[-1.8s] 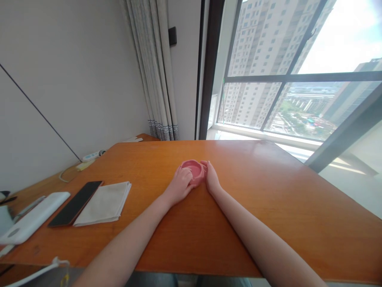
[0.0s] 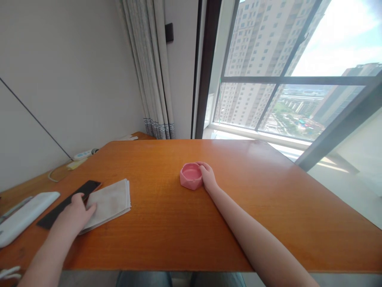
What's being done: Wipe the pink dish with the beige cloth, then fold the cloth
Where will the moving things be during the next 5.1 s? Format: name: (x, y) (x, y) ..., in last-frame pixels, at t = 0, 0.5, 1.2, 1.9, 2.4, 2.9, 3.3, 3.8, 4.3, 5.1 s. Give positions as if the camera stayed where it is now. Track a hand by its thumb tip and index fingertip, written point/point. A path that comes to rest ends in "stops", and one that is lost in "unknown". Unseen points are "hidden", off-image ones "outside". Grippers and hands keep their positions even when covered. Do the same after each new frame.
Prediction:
pink dish: (191, 175) (191, 175) (191, 175) (187, 180) (183, 170) (185, 167) (186, 165) (187, 166) (186, 167) (190, 166)
beige cloth: (108, 204) (126, 196) (195, 168) (192, 173) (189, 173) (192, 173) (194, 173) (193, 178) stops
left hand: (93, 199)/(83, 195) (121, 186)/(118, 183) (187, 164)/(181, 162) (185, 171)/(186, 172) (178, 171)/(179, 162) (183, 171)/(180, 162) (186, 171)/(179, 162) (188, 171)/(181, 160) (185, 172)/(181, 157) (187, 171)/(183, 163)
right hand: (200, 167)/(195, 165) (201, 166)/(197, 162) (201, 159)/(196, 160) (195, 183)/(190, 178) (191, 184)/(186, 182) (190, 182)/(187, 183) (191, 180)/(189, 182) stops

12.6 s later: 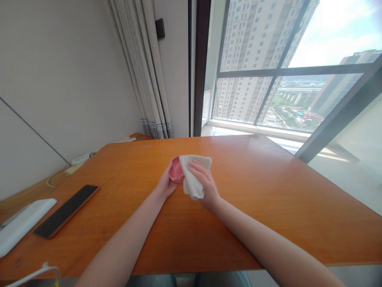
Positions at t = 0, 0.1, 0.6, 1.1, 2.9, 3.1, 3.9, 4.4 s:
pink dish: (178, 170) (182, 170) (176, 167) (185, 176) (182, 170) (183, 172) (189, 180) (182, 175)
beige cloth: (194, 175) (206, 163) (185, 174) (199, 169) (195, 170) (204, 164) (193, 168) (190, 168)
right hand: (190, 184)/(187, 168) (198, 174)/(200, 157) (182, 191)/(178, 170) (193, 173)/(193, 158) (194, 171)/(198, 158) (200, 166)/(197, 157) (195, 174)/(190, 161) (190, 179)/(191, 160)

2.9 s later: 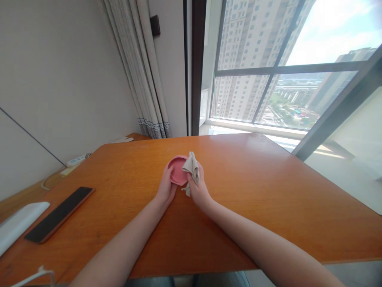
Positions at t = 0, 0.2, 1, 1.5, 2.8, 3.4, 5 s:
pink dish: (178, 171) (180, 173) (186, 180) (179, 176) (183, 176) (183, 173) (179, 170)
beige cloth: (192, 170) (201, 164) (189, 168) (186, 169) (197, 168) (198, 173) hidden
right hand: (191, 171)/(195, 158) (197, 166)/(194, 157) (192, 174)/(187, 161) (186, 179)/(188, 160) (194, 165)/(187, 166) (194, 165)/(189, 164) unknown

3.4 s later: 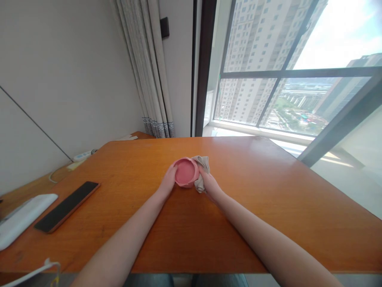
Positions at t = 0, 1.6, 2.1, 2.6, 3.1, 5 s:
pink dish: (186, 172) (183, 169) (184, 173) (184, 169) (187, 175) (255, 163)
beige cloth: (202, 173) hidden (199, 177) (198, 177) (202, 175) (191, 187)
left hand: (179, 164)/(180, 161) (175, 164)/(177, 162) (177, 164)/(179, 163) (178, 163)/(180, 161) (181, 166)/(184, 164) (195, 191)/(199, 191)

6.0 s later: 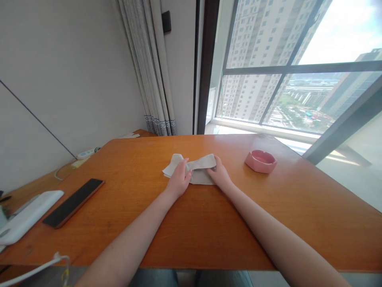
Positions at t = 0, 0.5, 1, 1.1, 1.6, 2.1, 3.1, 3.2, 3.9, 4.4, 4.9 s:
beige cloth: (193, 169) (201, 178) (191, 172) (184, 171) (184, 172) (183, 173) (183, 172) (185, 174) (189, 173) (190, 171) (182, 170)
left hand: (190, 171)/(190, 160) (183, 169)/(179, 171) (183, 178)/(186, 171) (186, 177)/(189, 173) (189, 175)/(192, 176) (189, 185)/(192, 186) (190, 183)/(194, 185) (181, 173)/(187, 170) (170, 169)/(167, 164) (176, 169)/(173, 163) (159, 159)/(152, 159)
right hand: (206, 167)/(210, 156) (227, 163)/(219, 163) (232, 160)/(224, 158) (223, 161)/(216, 156) (212, 169)/(206, 162) (211, 169)/(205, 163) (197, 179)/(192, 174) (198, 184)/(193, 175) (203, 171)/(210, 163) (204, 170)/(209, 162) (199, 176)/(200, 167)

